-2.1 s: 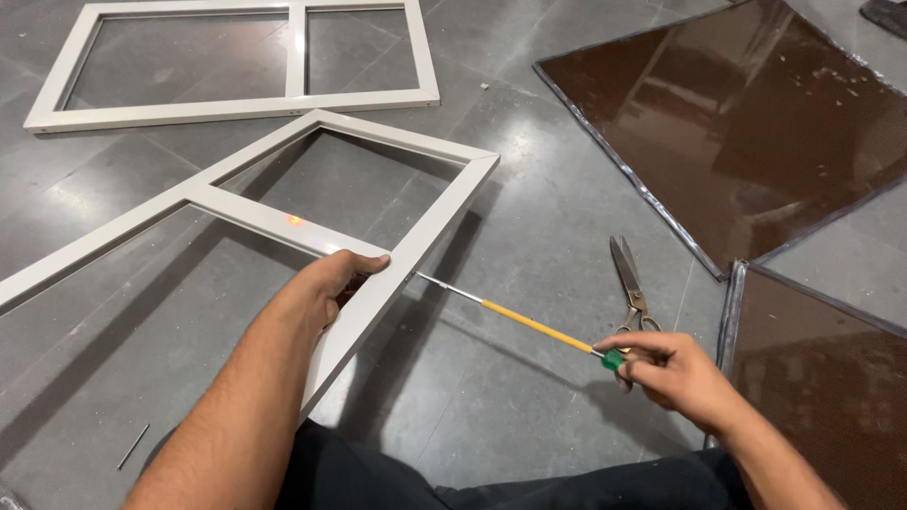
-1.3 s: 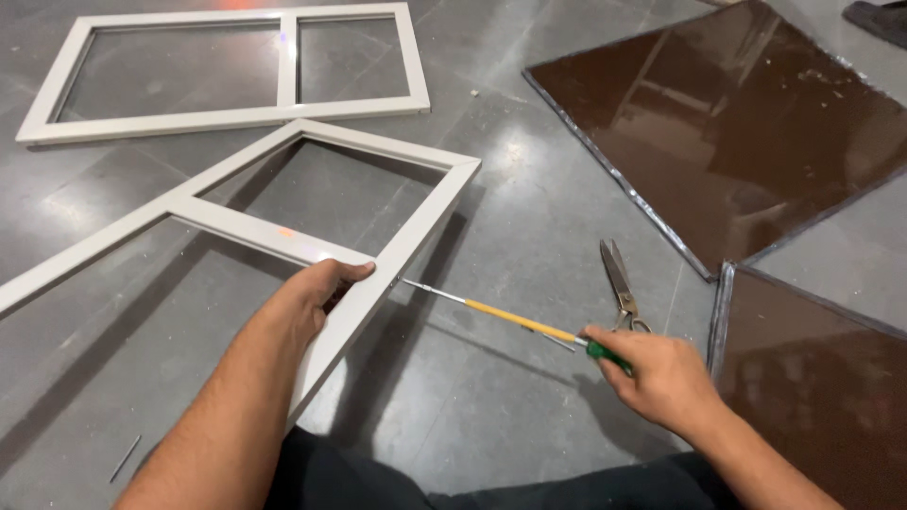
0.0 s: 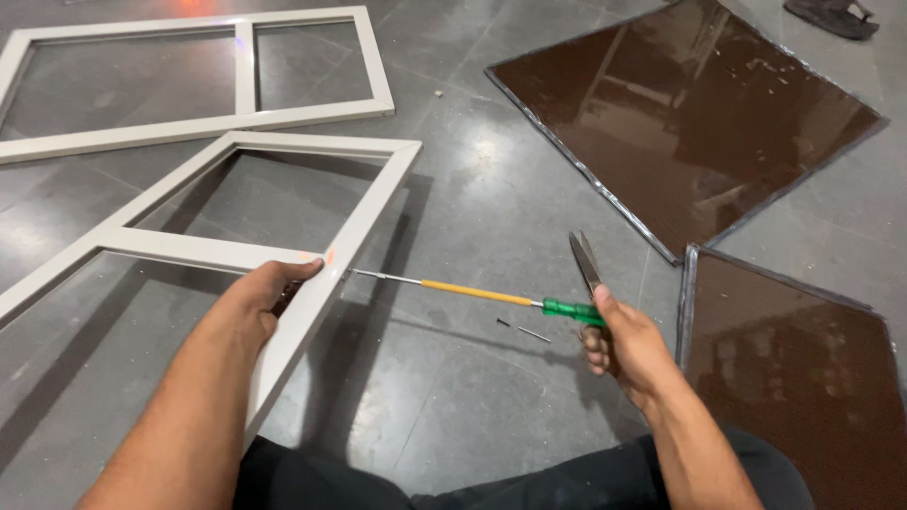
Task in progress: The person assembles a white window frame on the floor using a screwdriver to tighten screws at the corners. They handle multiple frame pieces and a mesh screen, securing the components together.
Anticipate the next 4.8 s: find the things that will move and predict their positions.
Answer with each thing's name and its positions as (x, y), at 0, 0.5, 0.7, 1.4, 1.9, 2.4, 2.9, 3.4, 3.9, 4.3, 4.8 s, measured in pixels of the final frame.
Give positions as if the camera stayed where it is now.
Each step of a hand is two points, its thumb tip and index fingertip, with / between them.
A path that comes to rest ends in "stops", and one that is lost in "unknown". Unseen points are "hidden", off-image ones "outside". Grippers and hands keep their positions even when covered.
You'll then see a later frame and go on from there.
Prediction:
white window frame with crossbar: (206, 252) (201, 251) (205, 254) (206, 254) (213, 254) (224, 251) (215, 251) (216, 249) (209, 254) stops
green and yellow screwdriver: (495, 296) (489, 296) (490, 294) (493, 296) (531, 266) (496, 303) (498, 315) (499, 314) (500, 322) (488, 329) (488, 301)
left hand: (323, 265)/(324, 272) (321, 263)/(321, 273) (321, 260)/(320, 273) (322, 264)/(323, 274) (329, 265)/(330, 286) (327, 249)/(296, 285) (331, 258)/(299, 297) (333, 256)/(302, 295) (351, 260)/(327, 259) (354, 288)/(367, 261) (343, 288)/(360, 263)
right hand: (601, 292)/(584, 318) (582, 312)/(575, 309) (589, 313)/(576, 311) (574, 326)/(575, 308) (585, 318)/(577, 311) (590, 352)/(560, 319) (598, 353)/(567, 327) (598, 354)/(567, 327) (600, 345)/(564, 334) (578, 383)/(546, 349) (558, 340)/(551, 316)

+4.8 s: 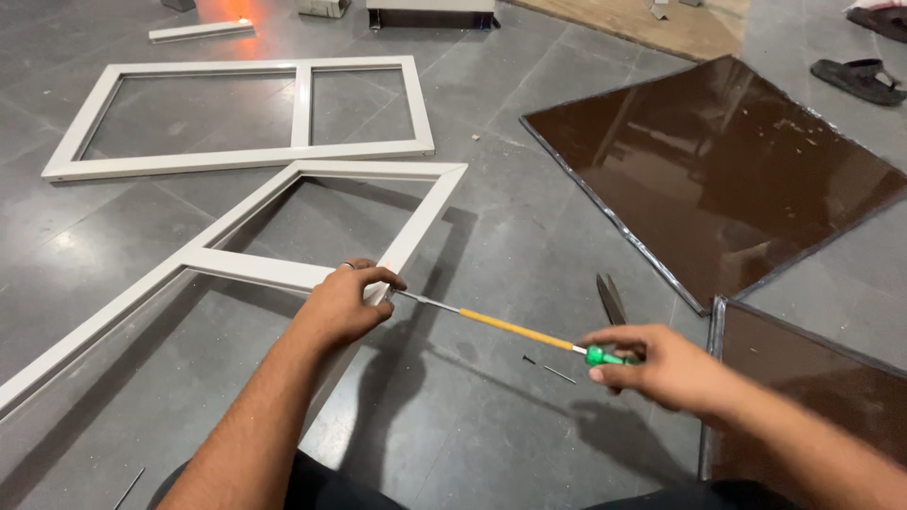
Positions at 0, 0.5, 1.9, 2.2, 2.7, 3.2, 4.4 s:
left hand: (384, 309)/(401, 286) (380, 304)/(396, 282) (382, 307)/(398, 283) (384, 309)/(400, 285) (387, 308)/(405, 285) (388, 310)/(405, 285) (403, 299)/(404, 288)
right hand: (589, 374)/(582, 350) (601, 365)/(590, 331) (598, 368)/(585, 339) (594, 371)/(594, 335) (580, 374)/(591, 341) (591, 373)/(585, 384) (608, 371)/(602, 339)

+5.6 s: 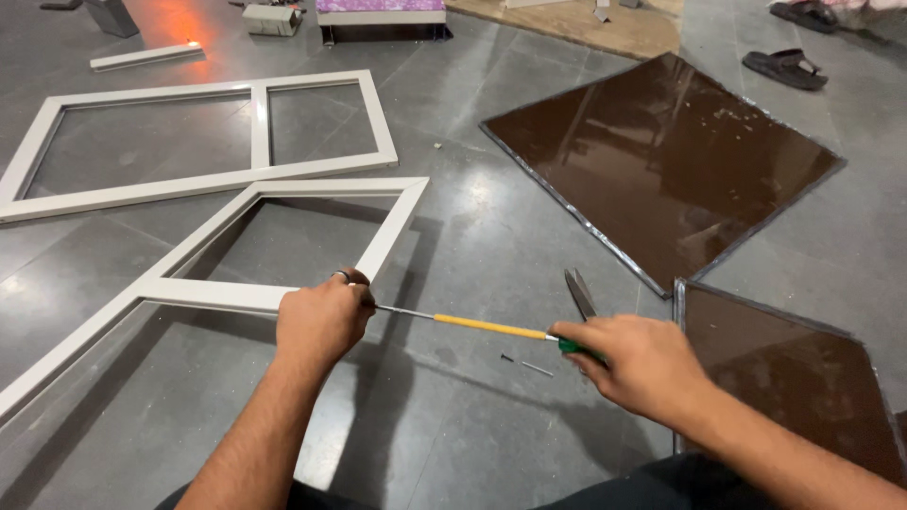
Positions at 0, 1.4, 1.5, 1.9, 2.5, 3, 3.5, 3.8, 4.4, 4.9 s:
green and yellow screwdriver: (502, 329) (502, 318) (500, 326) (503, 332) (505, 316) (511, 319) (493, 266) (398, 242) (546, 286) (491, 340)
long silver screw: hidden (369, 301) (369, 301) (371, 303) (368, 298) (371, 300) (369, 296) (361, 311) (493, 357) (493, 357)
left hand: (367, 305)/(364, 306) (366, 304)/(367, 301) (362, 307)/(365, 306) (365, 307)/(368, 304) (364, 305)/(366, 299) (367, 309)/(369, 300) (357, 322)/(340, 266) (358, 325)/(339, 268) (361, 331)/(350, 278) (355, 308)/(350, 283)
right hand: (568, 358)/(557, 328) (571, 345)/(564, 312) (579, 355)/(570, 332) (575, 360)/(565, 351) (580, 344)/(572, 315) (591, 349)/(583, 311) (445, 322)/(457, 330) (366, 297)/(376, 310) (524, 328)/(541, 347) (560, 388)/(548, 360)

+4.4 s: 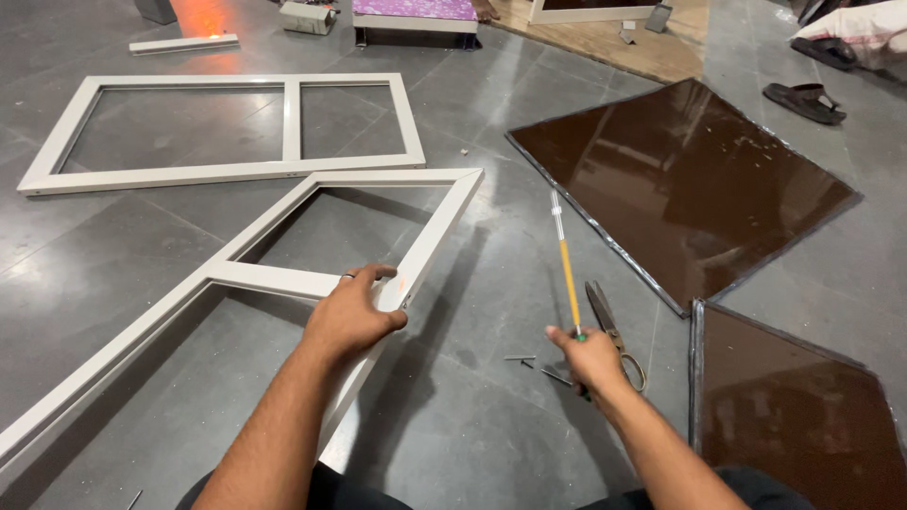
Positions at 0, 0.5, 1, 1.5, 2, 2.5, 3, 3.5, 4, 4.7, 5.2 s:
green and yellow screwdriver: (571, 290) (522, 338) (534, 356) (532, 356) (542, 335) (537, 347) (543, 351) (542, 349) (544, 348) stops
left hand: (397, 322)/(387, 270) (390, 300)/(383, 275) (391, 298)/(386, 277) (390, 297)/(385, 277) (393, 305)/(384, 284) stops
right hand: (548, 330)/(562, 349) (589, 388)/(577, 360) (609, 401)/(592, 375) (608, 402)/(592, 376) (626, 369)/(596, 345) (601, 378)/(585, 353) (606, 375)/(600, 380) (621, 374)/(593, 365) (611, 383)/(600, 366) (607, 373)/(597, 348) (623, 380)/(613, 345)

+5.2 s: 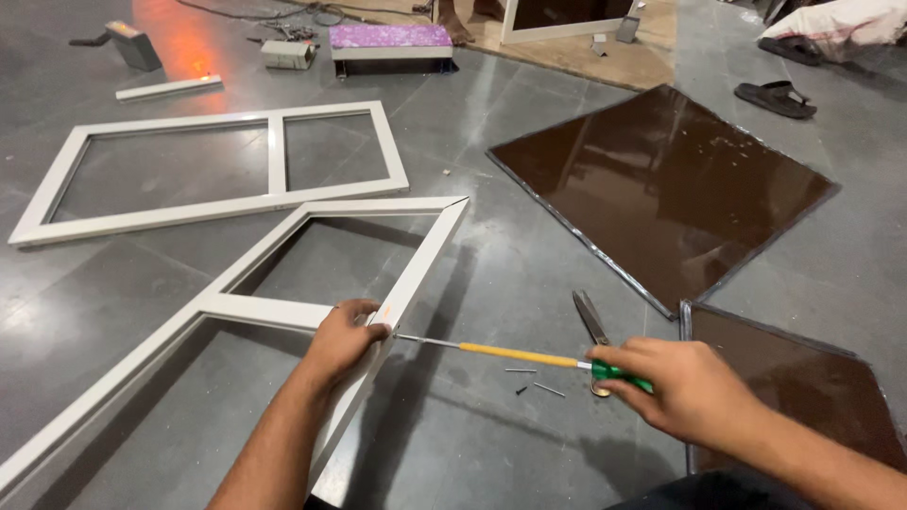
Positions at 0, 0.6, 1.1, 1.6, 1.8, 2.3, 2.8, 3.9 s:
right hand: (608, 390)/(595, 355) (591, 383)/(587, 355) (602, 392)/(591, 363) (599, 398)/(587, 375) (587, 398)/(581, 373) (609, 389)/(588, 367) (599, 410)/(595, 379) (595, 401)/(593, 368)

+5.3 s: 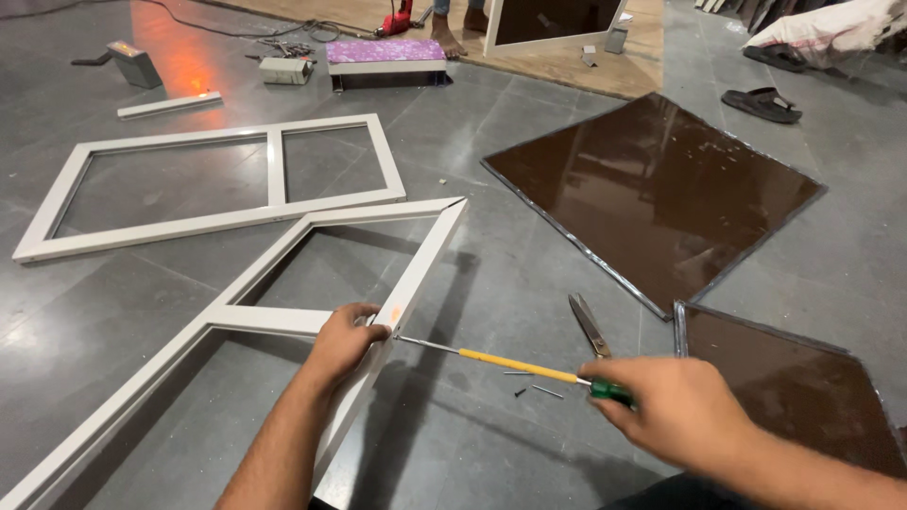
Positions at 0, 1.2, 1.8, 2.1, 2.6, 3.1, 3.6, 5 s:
green and yellow screwdriver: (530, 367) (524, 366) (524, 373) (525, 379) (519, 384) (526, 372) (534, 378) (558, 401)
left hand: (384, 331)/(376, 311) (383, 329)/(371, 306) (378, 331)/(371, 312) (382, 330)/(372, 309) (379, 331)/(371, 309) (379, 330)/(373, 310) (382, 327)/(375, 307) (397, 343)/(376, 306)
right hand: (592, 401)/(583, 368) (596, 407)/(580, 371) (590, 408)/(575, 375) (587, 426)/(578, 391) (577, 432)/(571, 419) (576, 398)/(589, 415) (600, 412)/(578, 399) (607, 422)/(602, 391)

